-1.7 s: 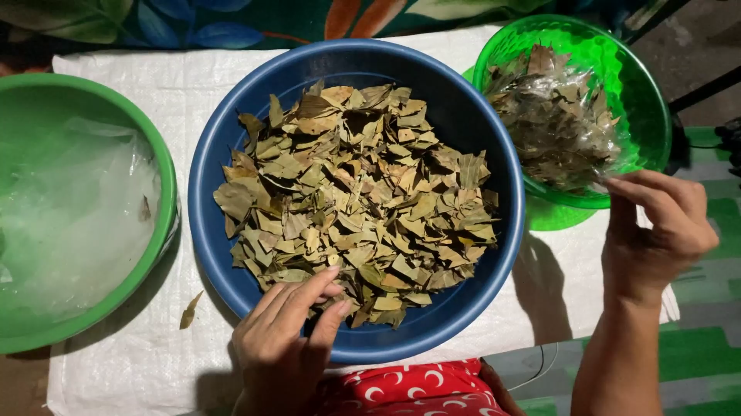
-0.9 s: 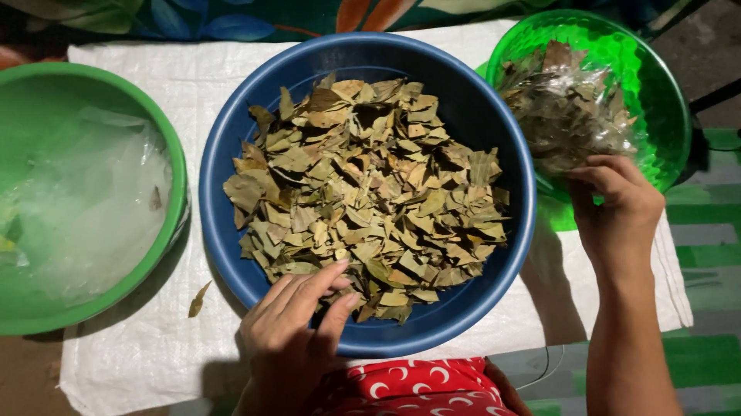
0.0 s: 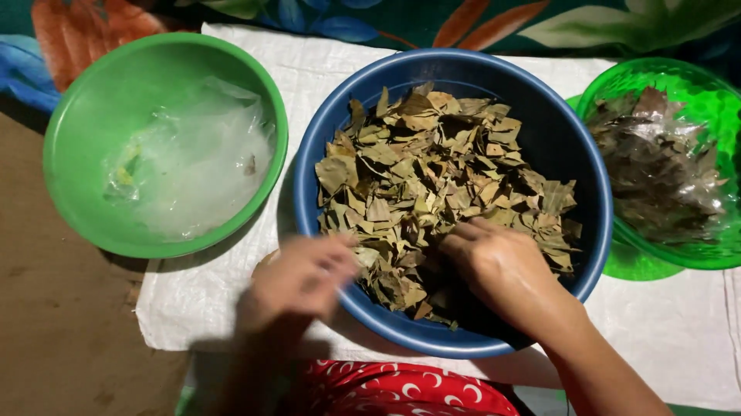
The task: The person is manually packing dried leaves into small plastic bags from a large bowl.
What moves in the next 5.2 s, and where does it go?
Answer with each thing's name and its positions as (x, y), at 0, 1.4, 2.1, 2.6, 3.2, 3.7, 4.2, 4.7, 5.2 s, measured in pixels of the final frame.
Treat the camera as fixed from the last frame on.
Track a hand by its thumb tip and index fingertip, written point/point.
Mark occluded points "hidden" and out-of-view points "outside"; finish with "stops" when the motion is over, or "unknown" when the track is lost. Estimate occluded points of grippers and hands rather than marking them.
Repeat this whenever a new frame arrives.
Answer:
small clear plastic bag: hidden (322, 181) (444, 250) (450, 244) (449, 252) (446, 248) (447, 254) (451, 240) (402, 205)
pinch of dried leaves: hidden (480, 229) (492, 207) (480, 209) (490, 226) (469, 238) (451, 247) (451, 240) (403, 205)
left hand: (350, 271)/(351, 243) (312, 164)/(295, 139) (435, 245)/(432, 203) (438, 242)/(434, 240) (437, 247)/(430, 203) (437, 251)/(436, 196) (446, 252)/(440, 203) (448, 256)/(454, 248) (401, 217)/(397, 198)
right hand: (445, 266)/(447, 259) (477, 216)/(484, 187) (501, 213)/(502, 150) (497, 211)/(508, 210) (511, 219)/(523, 206) (490, 240)/(499, 242) (468, 254)/(467, 254) (462, 242)/(490, 240) (455, 244)/(453, 228)

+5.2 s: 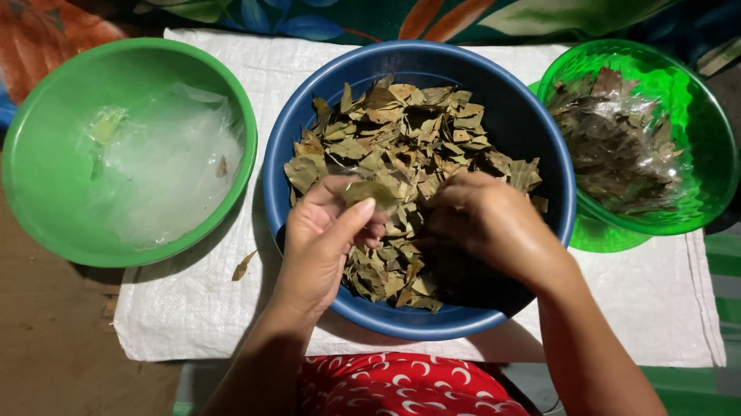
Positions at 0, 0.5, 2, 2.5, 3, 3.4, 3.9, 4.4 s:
small clear plastic bag: (370, 195) (367, 197) (398, 224) (384, 211) (393, 217) (393, 216) (397, 210) (390, 211)
left hand: (371, 207)/(365, 189) (371, 202)/(371, 188) (392, 218)/(396, 204) (368, 205)/(373, 197) (384, 212)/(368, 184) (380, 209)/(368, 191) (379, 211)/(389, 194) (387, 215)/(375, 185)
right hand: (428, 231)/(426, 216) (420, 239)/(410, 227) (449, 208)/(447, 201) (421, 233)/(405, 228) (464, 195)/(470, 190) (460, 183)/(470, 157) (466, 187)/(445, 176) (470, 177)/(473, 171)

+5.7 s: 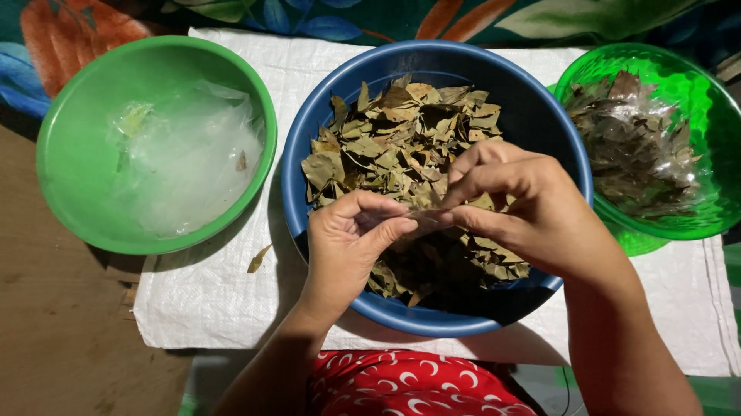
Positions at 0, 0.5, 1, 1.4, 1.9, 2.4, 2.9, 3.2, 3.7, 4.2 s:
small clear plastic bag: (417, 223) (407, 216) (401, 212) (412, 213) (413, 216) (411, 221) (417, 224) (413, 227) (419, 232) (410, 234)
small bunch of dried leaves: hidden hidden hidden (458, 197) (440, 186) (438, 186) (426, 209) (419, 220) hidden hidden
left hand: (415, 224)/(404, 209) (424, 230)/(408, 192) (407, 214)/(401, 192) (404, 210)/(404, 197) (404, 211)/(409, 210) (399, 212)/(411, 203) (410, 218)/(417, 201) (404, 218)/(416, 197) (438, 256)/(362, 157) (431, 242)/(418, 181)
right hand: (441, 222)/(440, 219) (420, 206)/(418, 200) (454, 251)/(429, 232) (478, 204)/(464, 186) (451, 191)/(452, 172) (453, 191)/(461, 179) (433, 216)/(433, 200) (427, 225)/(422, 224) (438, 226)/(440, 224) (407, 236)/(430, 231)

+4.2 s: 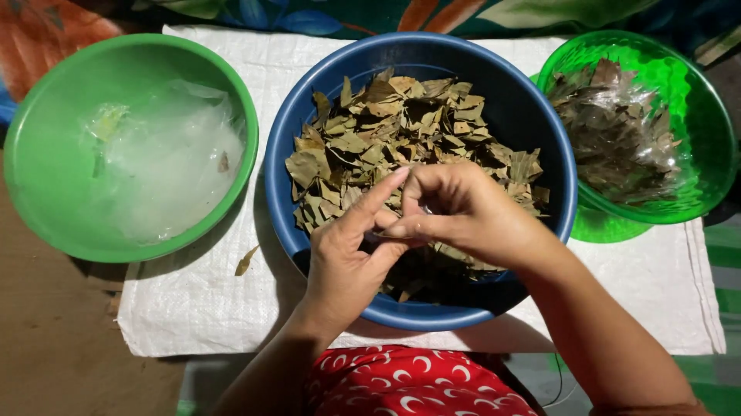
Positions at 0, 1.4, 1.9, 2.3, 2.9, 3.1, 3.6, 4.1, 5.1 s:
small clear plastic bag: (394, 229) (389, 212) (379, 206) (402, 225) (403, 228) (409, 224) (408, 224) (418, 231) (409, 237)
bunch of broad dried leaves: hidden (458, 181) (448, 175) (432, 189) (449, 200) (440, 213) (457, 185) (437, 219) hidden
left hand: (416, 236)/(399, 175) (401, 219)/(393, 210) (394, 218)/(390, 208) (412, 233)/(419, 215) (413, 234)/(417, 220) (410, 233)/(416, 219) (408, 229)/(416, 221) (409, 233)/(419, 223) (429, 251)/(409, 183)
right hand: (391, 231)/(413, 225) (479, 186)/(476, 157) (470, 184)/(465, 153) (451, 201)/(446, 180) (468, 212)/(460, 155) (457, 217)/(439, 167) (473, 191)/(467, 167) (459, 217)/(458, 213) (428, 237)/(417, 238)

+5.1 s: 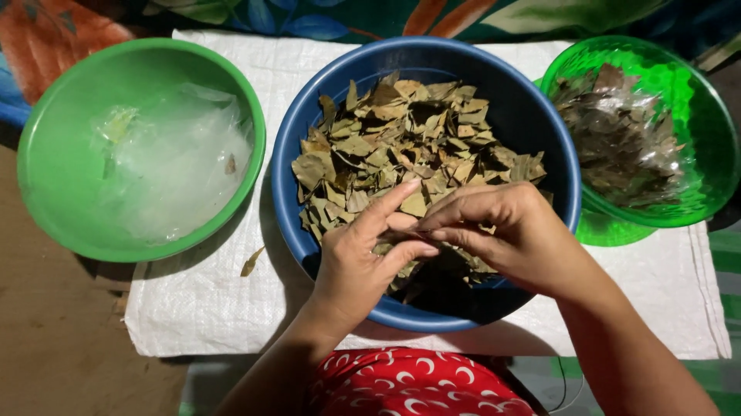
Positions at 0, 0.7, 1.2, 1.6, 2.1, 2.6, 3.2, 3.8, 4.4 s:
small clear plastic bag: (411, 237) (409, 235) (406, 239) (412, 239) (417, 238) (428, 238) (558, 167) (622, 181) (594, 171)
left hand: (431, 252)/(411, 184) (431, 249)/(415, 176) (426, 249)/(418, 184) (408, 222)/(415, 178) (410, 229)/(418, 194) (424, 241)/(423, 193) (413, 240)/(402, 189) (370, 217)/(373, 193) (371, 219)/(376, 197)
right hand: (430, 237)/(419, 238) (433, 234)/(454, 220) (458, 209)/(450, 200) (432, 257)/(411, 235) (443, 252)/(497, 255) (429, 251)/(432, 228) (627, 200)/(617, 167) (652, 189)/(638, 188) (596, 187)/(589, 187)

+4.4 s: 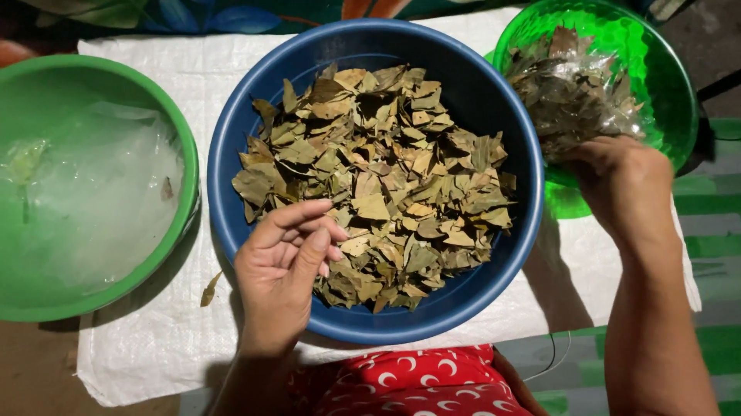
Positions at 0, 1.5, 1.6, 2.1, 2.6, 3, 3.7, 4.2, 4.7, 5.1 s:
small clear plastic bag: hidden hidden hidden hidden hidden hidden (182, 212) (370, 184) (375, 195) (380, 219)
clear plastic packet with yellow-green label: (23, 163) hidden outside outside (14, 193) (19, 202) outside stops
pinch of brown dried leaves: hidden hidden hidden hidden hidden hidden (397, 236) (425, 206) (456, 173) (440, 150)
left hand: (327, 233)/(329, 207) (73, 184)/(63, 180) (113, 209)/(50, 157) (25, 180)/(18, 172) (5, 150)/(11, 139) (46, 142)/outside (173, 199)/(155, 143) (382, 208)/(391, 191) (367, 194)/(373, 186) (376, 207)/(365, 206)
right hand: (566, 158)/(559, 159) (427, 219)/(414, 197) (429, 221)/(415, 200) (430, 218)/(414, 199) (442, 223)/(425, 209) (437, 224)/(429, 212) (411, 238)/(406, 231) (385, 237)/(384, 223) (465, 154)/(442, 134) (439, 151)/(454, 121)

